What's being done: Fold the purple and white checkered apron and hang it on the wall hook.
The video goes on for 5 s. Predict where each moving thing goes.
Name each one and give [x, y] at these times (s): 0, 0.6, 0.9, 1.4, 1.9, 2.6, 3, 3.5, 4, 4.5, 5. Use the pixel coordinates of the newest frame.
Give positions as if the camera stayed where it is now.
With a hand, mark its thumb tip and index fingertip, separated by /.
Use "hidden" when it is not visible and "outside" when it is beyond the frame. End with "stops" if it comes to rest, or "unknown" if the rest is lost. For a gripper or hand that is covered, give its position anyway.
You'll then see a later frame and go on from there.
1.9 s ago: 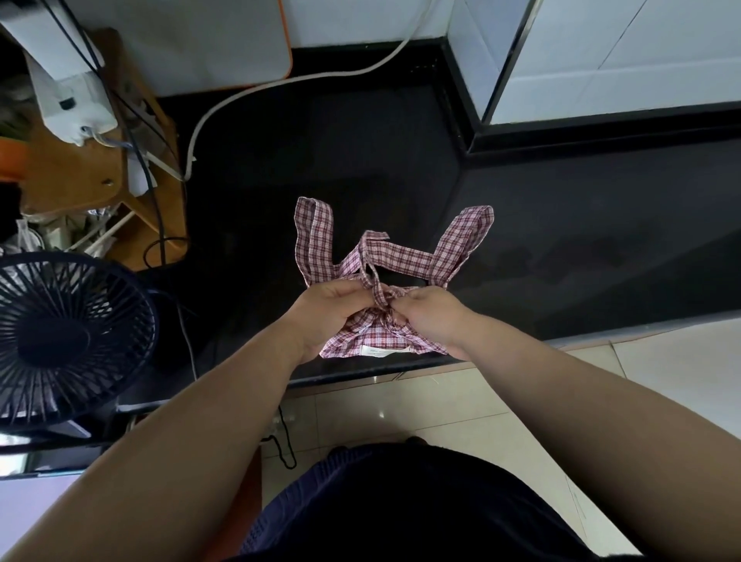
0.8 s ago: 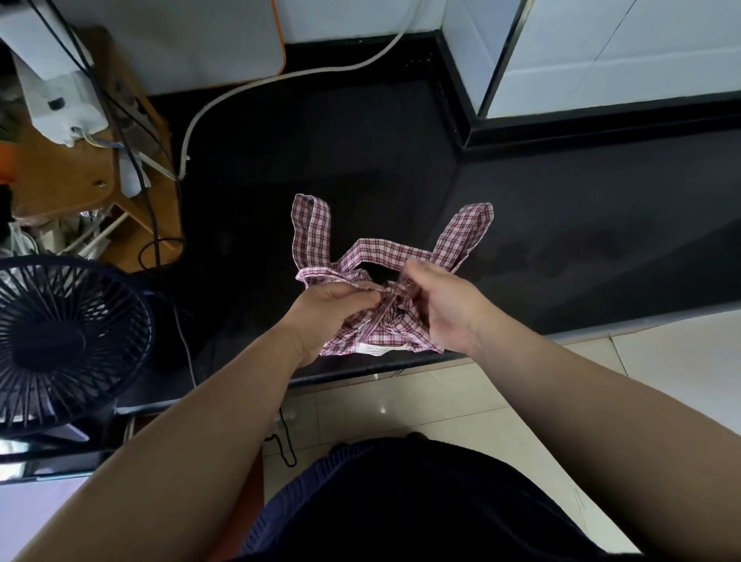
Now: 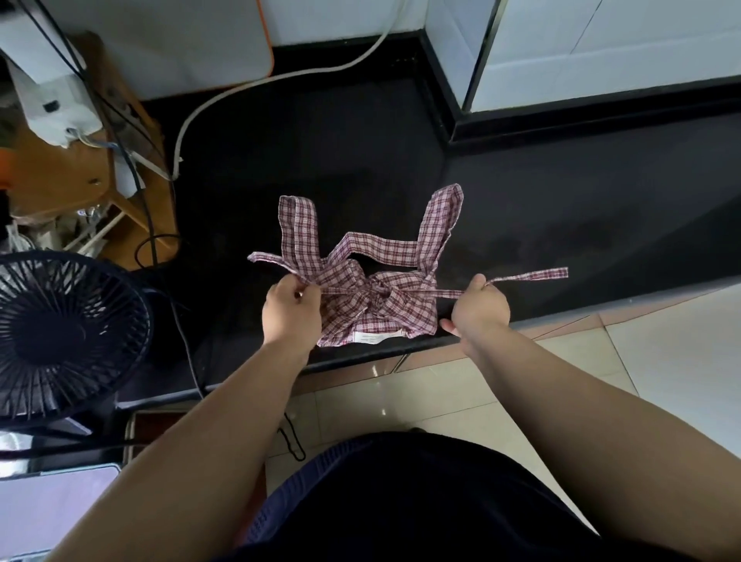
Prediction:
purple and white checkered apron: [375, 301] [372, 306] [375, 309] [378, 284] [364, 297] [431, 267] [438, 259] [439, 249] [441, 264] [452, 265] [462, 267]
left hand: [311, 279]/[314, 294] [321, 306]/[301, 261] [345, 353]/[344, 301] [341, 305]/[333, 273] [351, 287]/[315, 273] [409, 253]/[388, 246] [415, 228]/[410, 251] [403, 238]/[406, 232] [403, 244]/[409, 230] [424, 244]/[439, 229] [450, 239]/[446, 241]
right hand: [464, 290]/[469, 291] [419, 305]/[410, 280] [416, 345]/[407, 290] [402, 307]/[404, 294] [380, 270]/[398, 275] [438, 248]/[457, 231] [466, 240]/[445, 242] [449, 220]/[466, 239] [434, 210]/[424, 219] [443, 222]/[429, 219] [445, 228]/[447, 241]

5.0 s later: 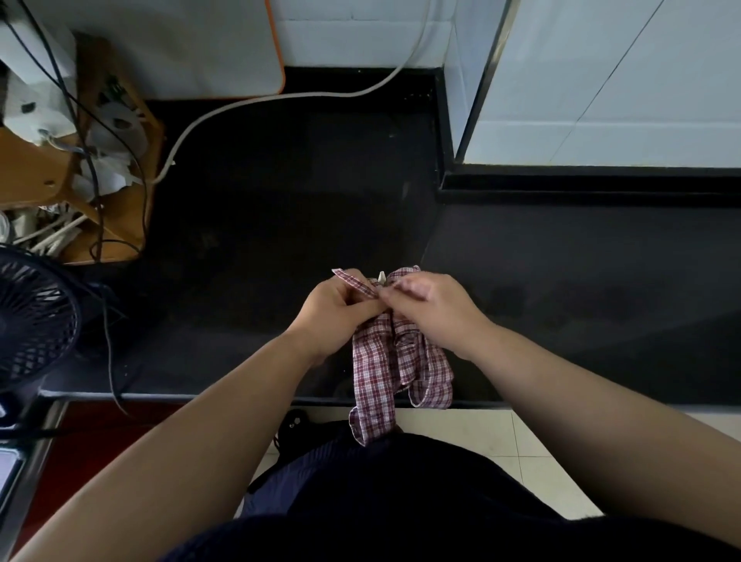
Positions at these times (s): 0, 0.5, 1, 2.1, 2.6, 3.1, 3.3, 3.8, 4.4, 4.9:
purple and white checkered apron: [390, 334] [389, 333] [393, 328] [395, 323] [389, 322] [372, 352] [367, 358] [395, 362] [404, 357] [405, 364]
left hand: [386, 301]/[381, 302] [381, 293]/[387, 287] [388, 288]/[392, 292] [353, 290]/[353, 305] [369, 267]/[377, 275] [345, 285]/[349, 299] [340, 286]/[347, 302] [370, 288]/[375, 304] [382, 280]/[394, 291] [390, 285]/[392, 296]
right hand: [379, 290]/[383, 302] [384, 301]/[370, 290] [397, 303]/[388, 295] [433, 274]/[433, 297] [408, 266]/[411, 281] [370, 280]/[375, 292] [371, 325]/[369, 300] [416, 307]/[393, 296] [399, 315]/[389, 301] [403, 305]/[398, 281]

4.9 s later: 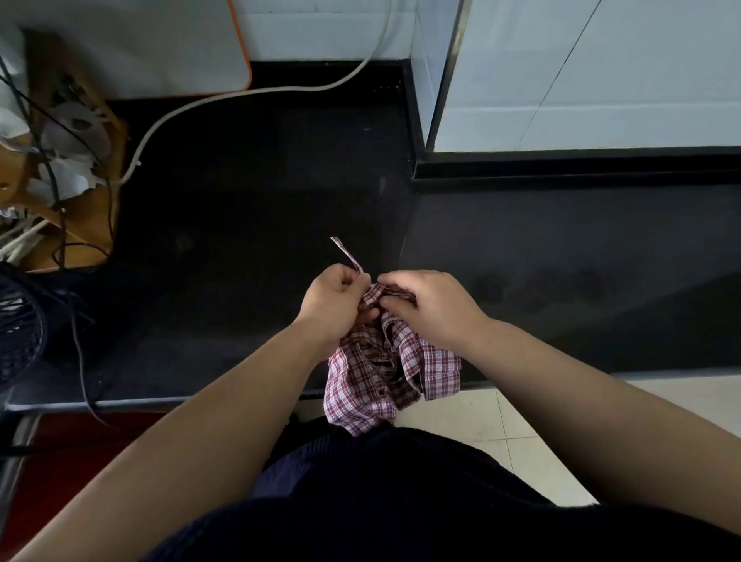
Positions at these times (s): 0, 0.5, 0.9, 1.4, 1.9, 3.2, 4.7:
purple and white checkered apron: [386, 350] [392, 343] [387, 339] [388, 322] [388, 306] [392, 327] [394, 332]
left hand: [367, 273]/[370, 284] [381, 266]/[385, 279] [383, 264]/[388, 274] [347, 265]/[350, 272] [335, 260]/[346, 264] [385, 260]/[393, 275] [384, 284]/[387, 281]
right hand: [381, 291]/[374, 269] [392, 282]/[383, 293] [377, 289]/[389, 296] [432, 250]/[434, 290] [431, 231]/[416, 252] [390, 280]/[387, 284] [390, 281]/[380, 292]

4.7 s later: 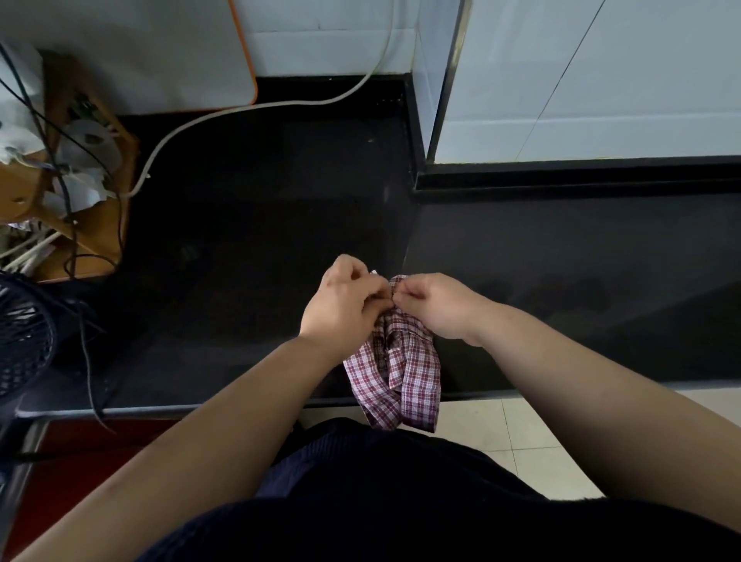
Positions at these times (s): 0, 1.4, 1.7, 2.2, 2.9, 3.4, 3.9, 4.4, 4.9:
purple and white checkered apron: [394, 342] [371, 325] [357, 334] [355, 350] [346, 352] [399, 370] outside outside hidden
left hand: [384, 294]/[387, 291] [362, 318]/[328, 325] [334, 336]/[315, 329] [319, 367]/[329, 366] [320, 390]/[334, 391] [440, 270]/[482, 277] outside unknown
right hand: [390, 291]/[380, 302] [392, 322]/[431, 292] [364, 341]/[396, 365] [361, 382]/[369, 388] [357, 357]/[353, 381] [407, 312]/[415, 248] outside unknown

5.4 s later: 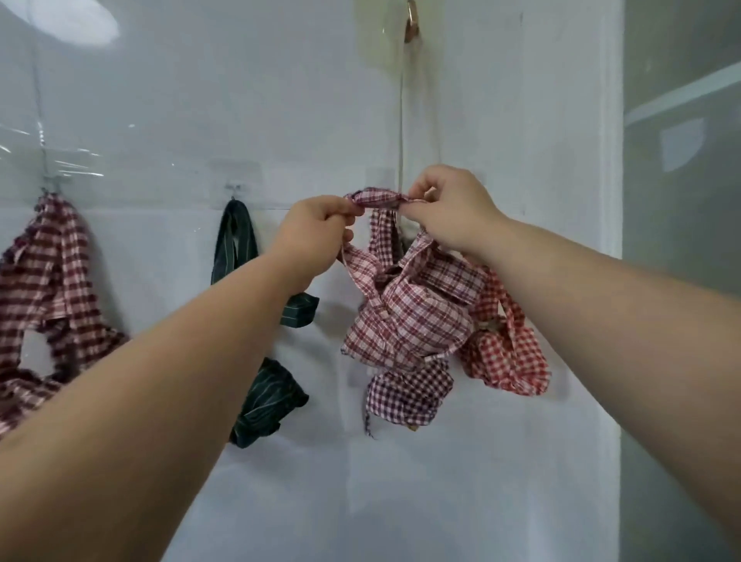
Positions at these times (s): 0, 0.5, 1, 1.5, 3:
purple and white checkered apron: [408, 311] [383, 305] [374, 241] [429, 120] [388, 116]
left hand: [335, 213]/[362, 207] [312, 213]/[335, 212] [308, 140]/[327, 116] [376, 20]/outside [369, 126]/[362, 87]
right hand: [398, 204]/[406, 202] [364, 193]/[362, 204] [363, 111]/[380, 110] outside [448, 89]/[439, 119]

